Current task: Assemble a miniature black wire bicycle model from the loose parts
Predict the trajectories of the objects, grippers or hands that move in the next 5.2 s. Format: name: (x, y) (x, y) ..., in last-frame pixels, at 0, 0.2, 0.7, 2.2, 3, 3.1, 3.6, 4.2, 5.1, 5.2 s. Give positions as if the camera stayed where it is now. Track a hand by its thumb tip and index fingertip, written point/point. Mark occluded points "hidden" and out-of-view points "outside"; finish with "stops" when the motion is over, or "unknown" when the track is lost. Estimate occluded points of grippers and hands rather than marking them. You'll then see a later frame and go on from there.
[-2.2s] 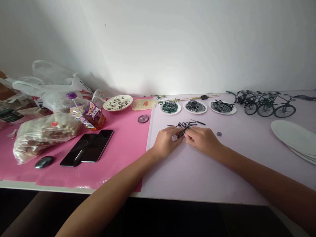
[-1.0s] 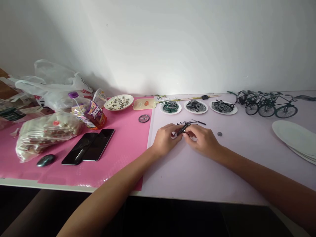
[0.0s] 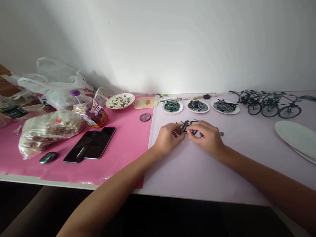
left hand: (184, 134)/(186, 130) (185, 133)/(185, 135) (183, 133)/(183, 137) (183, 132)/(185, 130) (184, 135)/(184, 135) (184, 135)/(182, 138) (183, 135)/(181, 138) (183, 134)/(184, 133) stops

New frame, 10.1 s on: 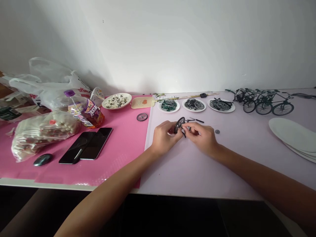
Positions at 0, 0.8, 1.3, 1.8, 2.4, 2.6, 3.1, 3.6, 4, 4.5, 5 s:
left hand: (180, 130)/(181, 130) (182, 129)/(183, 128) (182, 129)/(183, 127) (183, 128)/(182, 129) (182, 130)/(184, 125) (182, 131)/(185, 126) (181, 130)/(184, 124) (181, 130)/(184, 123) (181, 130)/(184, 122) (182, 130)/(183, 123) (181, 131)/(184, 128)

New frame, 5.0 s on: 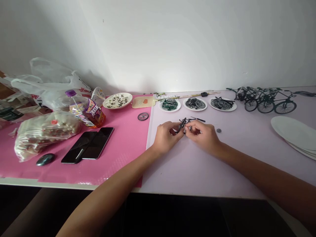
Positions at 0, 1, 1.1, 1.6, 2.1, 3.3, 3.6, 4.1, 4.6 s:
miniature black bicycle frame with one wheel: (182, 125) (181, 124) (181, 125) (181, 125) (180, 125) (175, 118) (174, 119) (182, 114) (178, 117)
left hand: (183, 130)/(185, 127) (182, 129)/(184, 125) (183, 129)/(183, 125) (183, 130)/(183, 127) (182, 129)/(183, 124) (171, 115)/(168, 116) (172, 115)/(167, 119) (170, 119)/(167, 115) (185, 133)/(184, 120)
right hand: (187, 129)/(187, 130) (187, 127)/(185, 129) (187, 127)/(185, 130) (189, 126)/(187, 131) (187, 127)/(185, 128) (187, 125)/(187, 120) (184, 124)/(183, 126) (190, 118)/(189, 123) (184, 126)/(179, 119)

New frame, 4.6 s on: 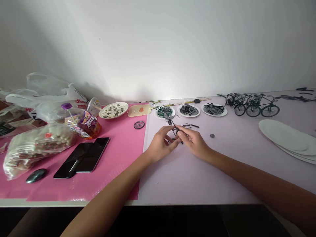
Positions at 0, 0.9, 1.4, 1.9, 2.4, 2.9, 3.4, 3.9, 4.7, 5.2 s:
miniature black bicycle frame with one wheel: (172, 125) (171, 123) (166, 123) (163, 125) stops
thin black bicycle fork piece: hidden hidden hidden hidden hidden hidden (173, 136) (163, 133) (169, 134) (172, 140)
left hand: (180, 140)/(178, 128) (173, 132)/(169, 129) (160, 123)/(158, 125) (156, 127)/(154, 125) (154, 131)/(153, 130) (159, 129)/(158, 127) (180, 140)/(177, 136) (167, 125)/(165, 128) (166, 130)/(165, 121) (174, 134)/(170, 124)
right hand: (179, 133)/(174, 126) (178, 134)/(173, 128) (180, 134)/(177, 131) (182, 134)/(178, 132) (183, 133)/(180, 130) (187, 130)/(182, 127) (180, 136)/(178, 136) (177, 141)/(177, 143) (176, 148)/(176, 151) (178, 137)/(178, 140)

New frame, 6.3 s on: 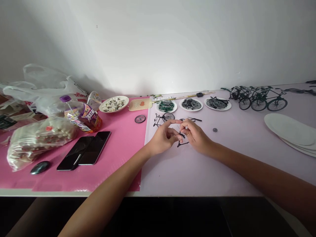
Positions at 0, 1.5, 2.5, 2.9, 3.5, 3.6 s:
small black screwdriver: (196, 119) (196, 119) (195, 116) (184, 124) stops
thin black bicycle fork piece: (182, 144) (175, 133) (171, 131) (168, 134) stops
left hand: (183, 138)/(182, 124) (180, 134)/(181, 125) (177, 131)/(178, 132) (175, 128)/(173, 129) stops
right hand: (183, 129)/(184, 134) (182, 130)/(180, 133) (197, 115)/(196, 119) (190, 120)/(186, 123) (187, 123)/(183, 126) (187, 123)/(183, 126)

